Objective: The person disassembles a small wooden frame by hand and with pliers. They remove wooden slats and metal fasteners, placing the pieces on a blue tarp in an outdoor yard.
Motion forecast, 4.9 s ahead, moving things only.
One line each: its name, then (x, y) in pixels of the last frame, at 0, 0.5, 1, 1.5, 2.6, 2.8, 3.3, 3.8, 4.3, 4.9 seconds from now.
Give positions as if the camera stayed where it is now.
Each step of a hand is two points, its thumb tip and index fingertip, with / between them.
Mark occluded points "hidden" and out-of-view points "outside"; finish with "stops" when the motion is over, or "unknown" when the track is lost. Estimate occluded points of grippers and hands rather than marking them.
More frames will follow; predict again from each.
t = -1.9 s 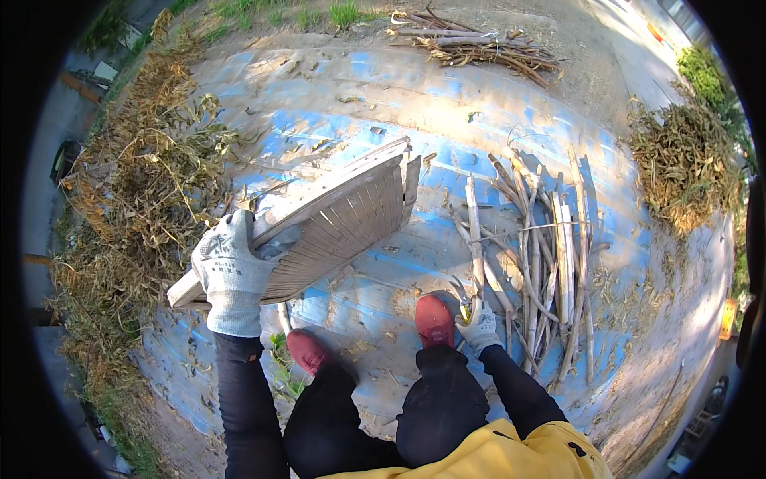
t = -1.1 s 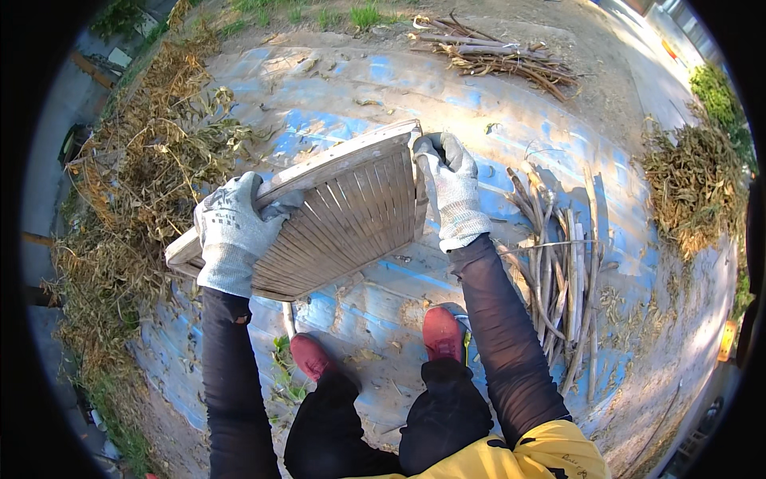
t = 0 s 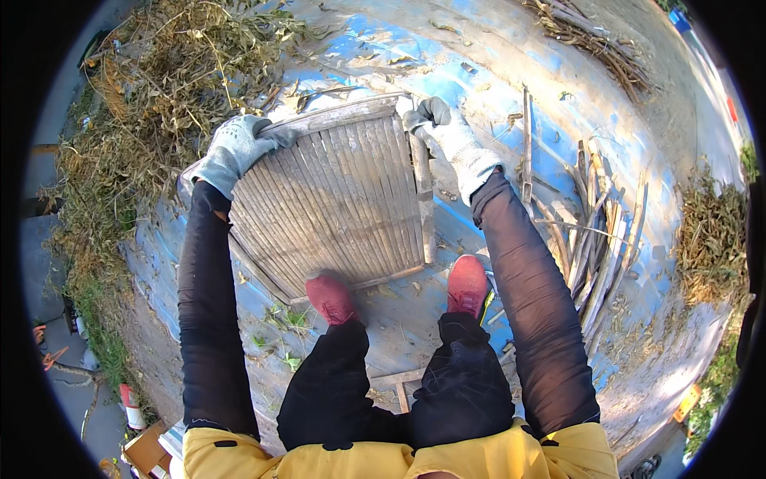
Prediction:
slatted wooden panel: (329, 201) (325, 198) (327, 195) (335, 191) (321, 202) (320, 205) (325, 204) (321, 206) (311, 121) (377, 87)
pale flat wooden slat: (424, 198) (427, 196) (431, 197) (565, 216) stops
short brown wooden slat: hidden hidden hidden hidden (429, 187) (434, 193) (497, 264) (508, 234) stops
left hand: (274, 143)/(270, 126) (274, 127)/(273, 112) (425, 99)/(387, 105) (409, 70)/(379, 88) (330, 137)/(307, 112) (336, 143)/(304, 120) (355, 163)/(325, 122) (364, 184)/(322, 138) (336, 157)/(280, 90) (300, 81)/(273, 12)
right hand: (410, 121)/(420, 119) (412, 135)/(417, 121) (420, 151)/(427, 132) (565, 176)/(580, 160) (398, 149)/(407, 142) (410, 157)/(408, 152) (460, 151)/(462, 138) (432, 151)/(426, 133) (461, 112)/(464, 60) (484, 324)/(505, 308)

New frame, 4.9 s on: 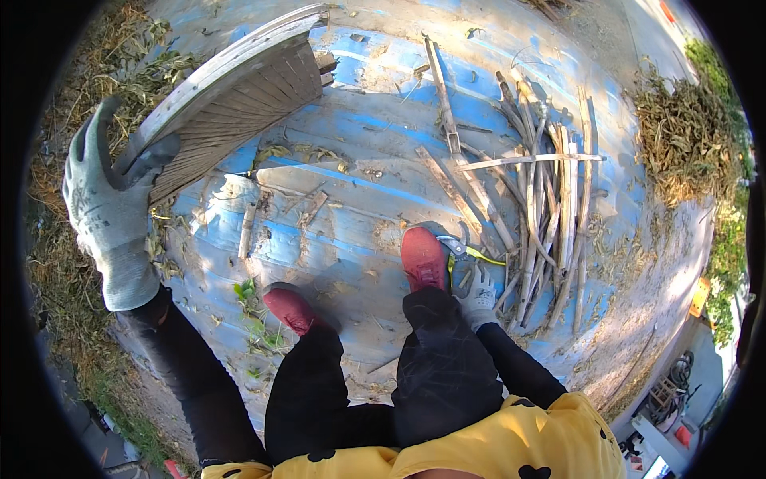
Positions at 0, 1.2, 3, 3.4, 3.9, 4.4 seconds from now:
slatted wooden panel: (233, 108) (188, 159) (188, 191) (191, 189) (190, 192) (186, 198)
yellow-handled pruning shears: (460, 250) (420, 246) (209, 116) (221, 89) (202, 128) (152, 193)
left hand: (161, 137)/(113, 89) (190, 184)/(116, 151) (178, 184)/(133, 187) stops
right hand: (457, 290)/(473, 268) (429, 257)/(442, 254) (304, 133)/(275, 43) (307, 107)/(283, 9) (279, 140)/(290, 56) (223, 132)/(257, 156)

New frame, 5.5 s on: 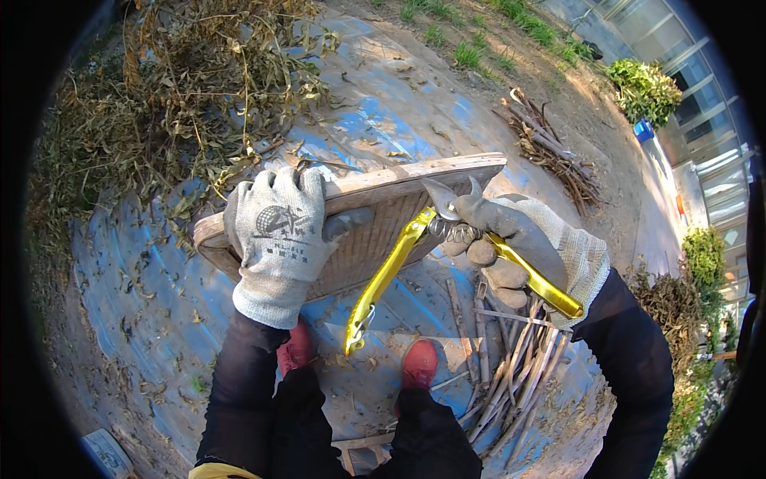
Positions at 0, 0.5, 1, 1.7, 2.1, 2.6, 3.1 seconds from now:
slatted wooden panel: (359, 230) (366, 223) (374, 237) (356, 242) (412, 283) (396, 310) (385, 295)
yellow-handled pruning shears: (443, 223) (421, 230) (448, 247) (424, 228) (490, 277) (471, 295) (438, 286)
left hand: (354, 222)/(311, 177) (349, 216)/(312, 179) (365, 247)/(323, 216) (349, 237)/(317, 199) (396, 285)/(363, 246) (280, 328)/(242, 284) (304, 338)/(280, 315)
right hand: (467, 200)/(461, 248) (443, 213)/(414, 246) (471, 231)/(450, 268) (448, 265)/(470, 246) (508, 316)/(519, 294) (471, 323)/(486, 312) (437, 322)/(465, 299)

